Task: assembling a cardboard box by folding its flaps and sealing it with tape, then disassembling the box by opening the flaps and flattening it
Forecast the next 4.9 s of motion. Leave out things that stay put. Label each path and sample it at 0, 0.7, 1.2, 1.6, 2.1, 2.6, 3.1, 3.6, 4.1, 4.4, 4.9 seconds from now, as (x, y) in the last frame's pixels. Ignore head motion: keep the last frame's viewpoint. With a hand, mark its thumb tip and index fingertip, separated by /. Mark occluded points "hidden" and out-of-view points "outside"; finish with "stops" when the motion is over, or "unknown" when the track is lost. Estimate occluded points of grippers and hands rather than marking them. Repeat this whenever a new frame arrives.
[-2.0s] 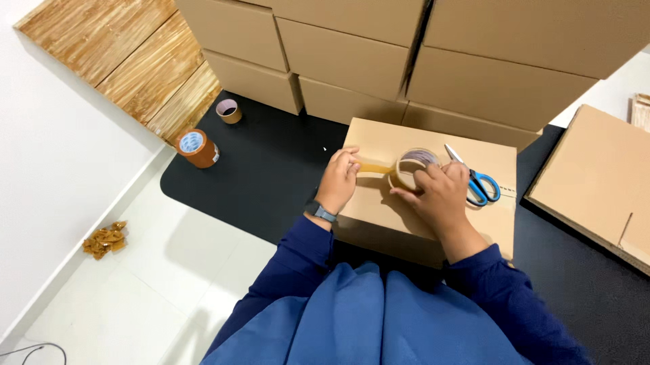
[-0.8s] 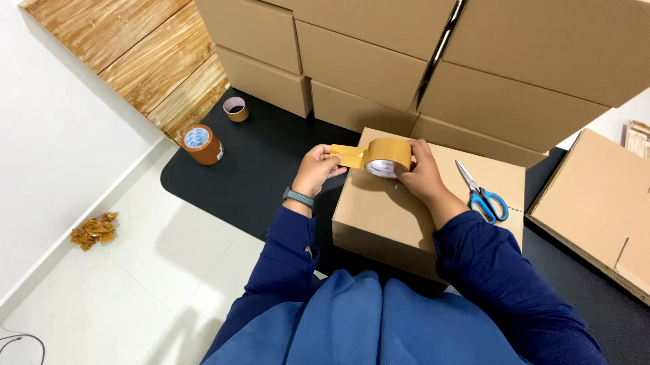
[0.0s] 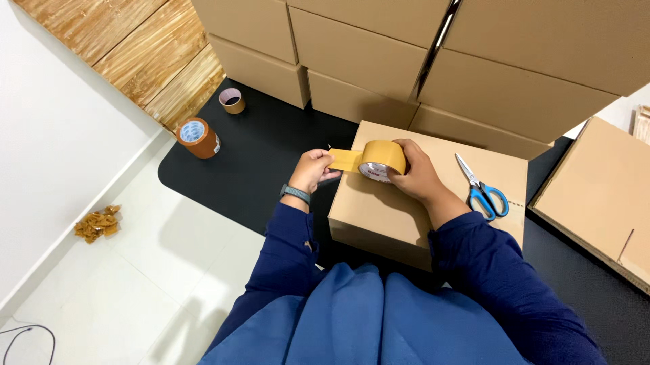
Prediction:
yellow-brown tape roll: (382, 161) (381, 161) (381, 160) (381, 160) (382, 160) (395, 166) (423, 176) (436, 176) (447, 182) (457, 185) (456, 186)
left hand: (333, 158)/(334, 157) (338, 157)/(340, 159) (342, 159)/(342, 159) (336, 169)/(326, 164) (375, 193)/(343, 156) (374, 188)/(347, 154) (374, 188)/(362, 154) (372, 186)/(349, 153) (371, 187)/(348, 151) (371, 187)/(359, 154) (411, 199)/(422, 159)
right hand: (390, 171)/(392, 143) (386, 171)/(391, 143) (386, 171)/(390, 144) (387, 171)/(391, 144) (388, 170)/(393, 137) (404, 176)/(396, 139) (433, 184)/(416, 149) (452, 181)/(431, 159) (463, 195)/(453, 163) (473, 188)/(448, 168) (476, 194)/(453, 167)

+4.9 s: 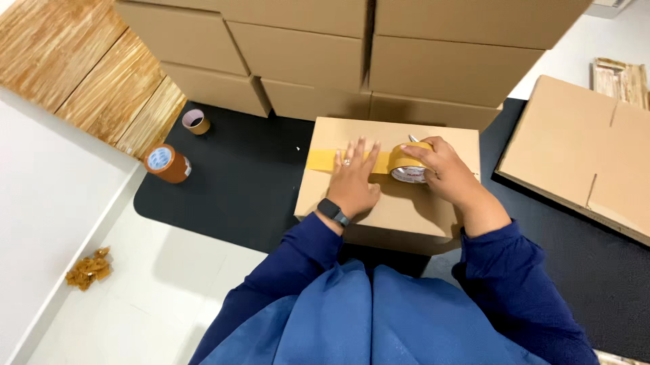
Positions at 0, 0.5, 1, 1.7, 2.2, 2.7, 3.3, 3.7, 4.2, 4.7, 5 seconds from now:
yellow-brown tape roll: (410, 163) (410, 163) (410, 163) (413, 161) (437, 158) (466, 173) (464, 175) (485, 175) (505, 189) (504, 201) (500, 203)
blue-handled scissors: (415, 141) (442, 165) (439, 141) (449, 145) stops
left hand: (371, 184)/(374, 144) (387, 194)/(388, 148) (387, 194)/(387, 150) (336, 168)/(319, 137) (341, 165)/(326, 141) (331, 165)/(323, 140) (359, 202)/(330, 160) stops
right hand: (430, 168)/(403, 146) (438, 187)/(446, 143) (448, 156)/(438, 122) (419, 173)/(425, 142) (448, 161)/(444, 128) (483, 181)/(463, 149) (489, 179)/(488, 158) (511, 178)/(489, 153) (517, 185)/(488, 174) (503, 202)/(482, 189) (496, 206)/(480, 191)

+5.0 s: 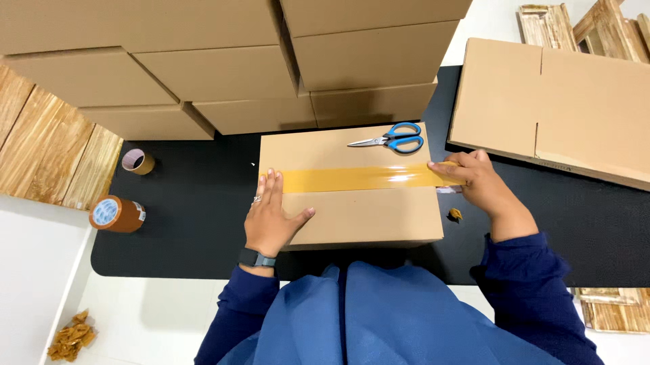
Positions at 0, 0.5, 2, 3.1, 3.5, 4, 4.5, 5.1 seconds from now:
yellow-brown tape roll: (450, 176) (448, 175) (430, 184) (420, 183) (417, 184) (417, 184) (411, 181) (418, 184)
blue-handled scissors: (392, 140) (392, 140) (392, 140) (392, 140) (361, 142) (416, 141) (431, 232) (426, 215)
left hand: (314, 210)/(280, 175) (345, 211)/(317, 174) (418, 217)/(413, 171) (402, 219)/(395, 174) (402, 218)/(395, 172) (393, 214)/(394, 171) (419, 162)/(423, 152) (417, 174)/(431, 162)
right hand: (449, 178)/(431, 168) (443, 183)/(430, 167) (431, 188)/(422, 159) (429, 193)/(423, 154) (379, 137)/(375, 128) (415, 155)/(417, 141) (431, 234)/(416, 236) (434, 213)/(411, 226)

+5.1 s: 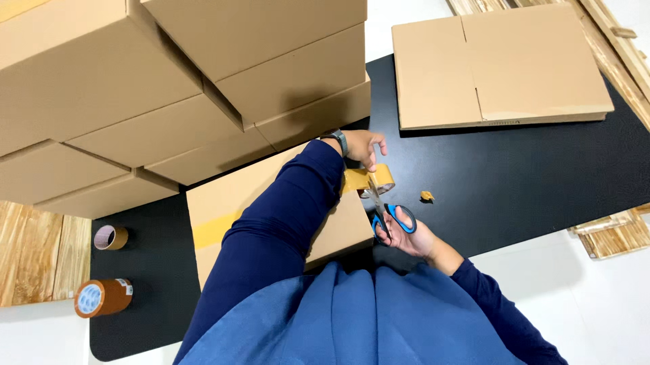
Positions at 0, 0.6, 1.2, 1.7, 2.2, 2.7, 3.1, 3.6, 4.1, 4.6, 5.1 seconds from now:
yellow-brown tape roll: (377, 180) (377, 179) (380, 166) (380, 165) (380, 177) (435, 205) (434, 207) (426, 213) (415, 222) (397, 236) (397, 236)
blue-handled scissors: (386, 212) (380, 210) (399, 212) (403, 210) (405, 216) stops
left hand: (373, 172)/(383, 156) (375, 172)/(383, 150) (376, 164)/(380, 144) (374, 166)/(379, 146) (375, 171)/(381, 154) (389, 146)/(384, 142) (361, 84)/(375, 94) (178, 223)/(164, 222) (203, 236)/(190, 229) (201, 237)/(193, 226) (205, 238)/(196, 226)
right hand: (397, 205)/(381, 224) (384, 209)/(380, 220) (393, 224)/(406, 219) (407, 219)/(409, 212) (390, 186)/(390, 159) (426, 202)/(441, 195) (422, 211)/(426, 211) (363, 156)/(356, 168) (365, 161)/(362, 163) (356, 161)/(353, 170) (325, 186)/(333, 151)

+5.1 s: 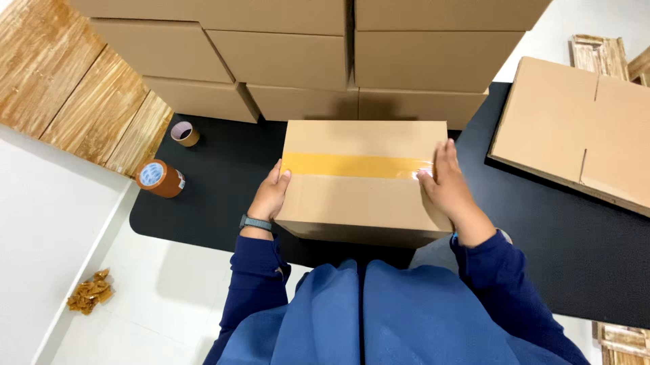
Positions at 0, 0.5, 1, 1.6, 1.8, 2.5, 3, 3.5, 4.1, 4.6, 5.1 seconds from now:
cardboard box: (364, 179) (367, 179) (371, 178) (397, 189) (399, 183) (396, 180) (394, 178) (397, 181) (401, 170) (395, 172) (395, 171)
left hand: (288, 169)/(282, 157) (283, 168)/(288, 164) (300, 160)/(298, 157) (314, 202)/(304, 180) (322, 224)/(306, 197) (305, 235)/(311, 209) (324, 145)/(318, 149) (320, 151)/(318, 145) (302, 203)/(309, 178) (315, 217)/(316, 199) (316, 218)/(301, 191)
right hand: (419, 174)/(441, 146) (453, 162)/(455, 144) (439, 163)/(441, 165) (469, 209)/(482, 186) (463, 234)/(483, 209) (471, 248)/(472, 221) (463, 154)/(466, 165) (470, 167)/(474, 167) (473, 211)/(479, 192) (455, 228)/(464, 211) (464, 229)/(480, 201)

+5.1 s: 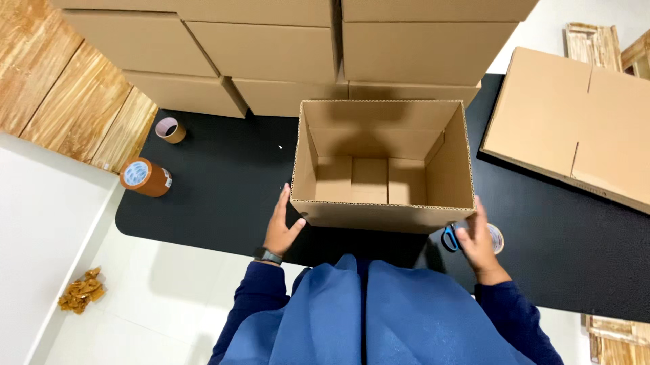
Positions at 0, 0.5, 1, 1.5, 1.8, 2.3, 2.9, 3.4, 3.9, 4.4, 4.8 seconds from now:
left hand: (304, 218)/(288, 189) (312, 205)/(312, 194) (310, 210)/(288, 178) (321, 216)/(322, 205) (320, 213)/(317, 199) (314, 206)/(292, 181) (315, 202)/(288, 177) (359, 218)/(360, 195) (360, 218)/(361, 195) (361, 219)/(361, 196) (367, 205)/(361, 179)
right hand: (453, 227)/(470, 198) (451, 217)/(454, 187) (430, 225)/(427, 198) (468, 222)/(450, 195) (456, 217)/(447, 200) (451, 210)/(451, 199) (443, 207)/(468, 189) (440, 206)/(463, 187) (393, 130)/(402, 99) (383, 190)/(393, 164) (381, 191)/(392, 171)

